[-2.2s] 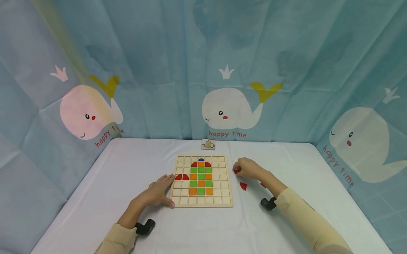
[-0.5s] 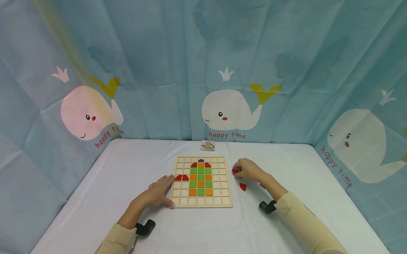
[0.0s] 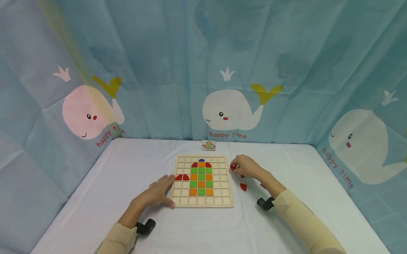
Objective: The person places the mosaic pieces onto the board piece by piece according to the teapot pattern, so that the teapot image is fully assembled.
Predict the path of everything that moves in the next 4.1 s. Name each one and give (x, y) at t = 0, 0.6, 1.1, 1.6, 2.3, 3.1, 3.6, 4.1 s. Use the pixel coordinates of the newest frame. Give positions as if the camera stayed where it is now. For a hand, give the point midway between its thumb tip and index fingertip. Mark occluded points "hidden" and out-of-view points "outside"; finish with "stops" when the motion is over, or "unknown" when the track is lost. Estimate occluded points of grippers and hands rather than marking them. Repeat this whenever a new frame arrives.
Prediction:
red quarter-circle mosaic piece: (233, 168) (226, 167) (222, 168) (215, 167) (197, 173) (186, 179) (185, 183) (185, 183)
right hand: (228, 171) (221, 170) (216, 171) (210, 171) (191, 176) (180, 183) stops

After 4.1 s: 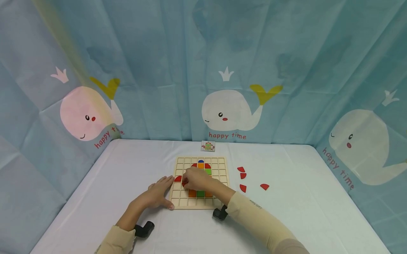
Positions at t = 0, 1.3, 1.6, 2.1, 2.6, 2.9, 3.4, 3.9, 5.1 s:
right hand: (179, 187) (200, 174) (211, 172) (231, 170) (239, 173) stops

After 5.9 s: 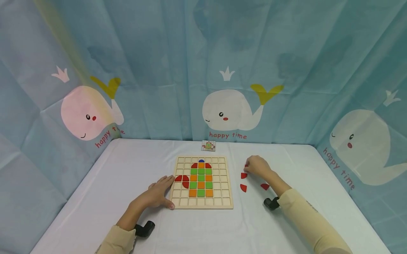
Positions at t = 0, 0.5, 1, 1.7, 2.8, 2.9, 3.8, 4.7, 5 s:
red quarter-circle mosaic piece: (247, 167) (247, 166) (247, 165) (243, 162) (224, 162) (222, 163) (215, 169) stops
right hand: (242, 171) (242, 171) (242, 170) (238, 165) (217, 166) (216, 167) (209, 174) (211, 170) (217, 166)

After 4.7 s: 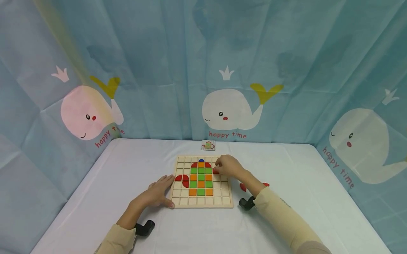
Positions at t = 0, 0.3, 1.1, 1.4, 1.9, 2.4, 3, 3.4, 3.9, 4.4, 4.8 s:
right hand: (211, 169) (217, 166) (241, 171) (248, 174) (244, 175) (238, 178) (241, 175) (244, 176) (243, 176) (242, 175) (237, 173)

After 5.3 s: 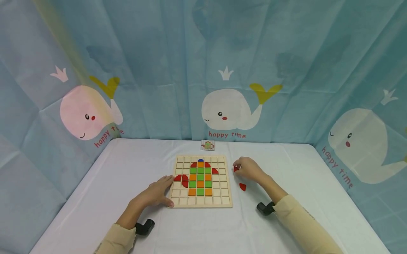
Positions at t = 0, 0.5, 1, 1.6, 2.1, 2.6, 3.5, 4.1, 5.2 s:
red quarter-circle mosaic piece: (236, 169) (231, 170) (226, 173) (222, 175) stops
right hand: (231, 171) (225, 173) (219, 176) (216, 180) (220, 177) (236, 177) (260, 190) stops

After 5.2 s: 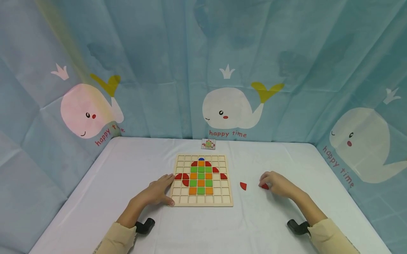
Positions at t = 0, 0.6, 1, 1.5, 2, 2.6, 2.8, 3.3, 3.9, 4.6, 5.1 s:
red quarter-circle mosaic piece: (265, 186) (263, 187) (263, 187) (260, 185) (251, 180) (234, 179) (230, 179) (226, 181) stops
right hand: (263, 189) (260, 192) (259, 192) (256, 190) (245, 183) (229, 182) (224, 183) (219, 186) (218, 186) (235, 185) (239, 189)

